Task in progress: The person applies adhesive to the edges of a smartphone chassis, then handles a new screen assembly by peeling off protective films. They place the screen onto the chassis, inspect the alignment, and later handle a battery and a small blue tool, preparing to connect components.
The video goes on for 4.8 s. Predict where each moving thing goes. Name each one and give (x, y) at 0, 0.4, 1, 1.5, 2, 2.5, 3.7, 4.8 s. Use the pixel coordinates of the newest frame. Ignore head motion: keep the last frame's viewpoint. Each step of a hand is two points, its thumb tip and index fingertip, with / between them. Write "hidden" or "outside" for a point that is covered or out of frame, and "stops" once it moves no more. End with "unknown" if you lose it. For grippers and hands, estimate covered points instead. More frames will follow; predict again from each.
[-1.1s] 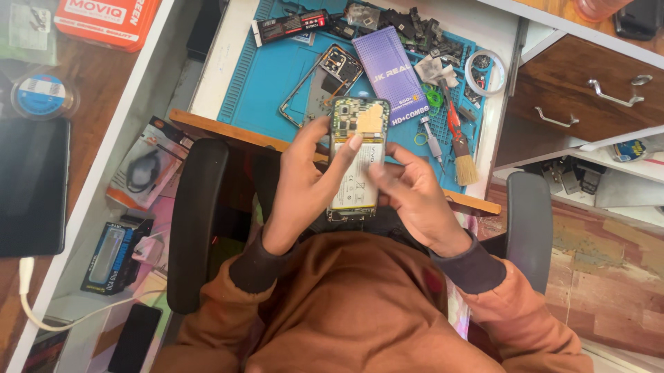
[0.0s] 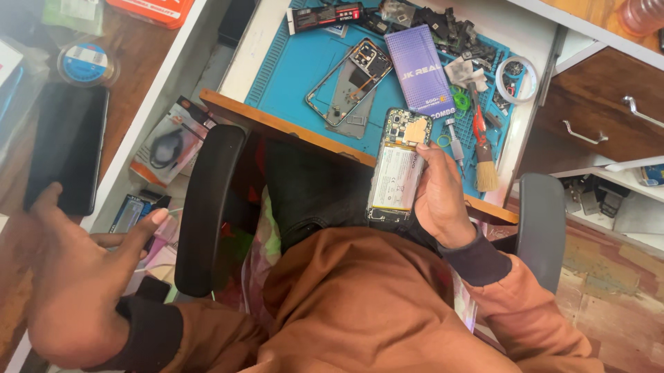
black smartphone: (67, 148) (59, 150) (74, 148) (74, 159) (68, 146) (105, 124) (117, 93) (133, 126)
white charging cable: (52, 264) (44, 263) hidden hidden hidden (255, 236) (246, 244) (229, 250)
left hand: (161, 216)/(42, 191) (182, 177)/(82, 127) (112, 173)/(31, 161) (115, 186)/(45, 168) (136, 184)/(53, 145) (137, 134)/(102, 105) (99, 179)/(98, 70) (83, 196)/(146, 97)

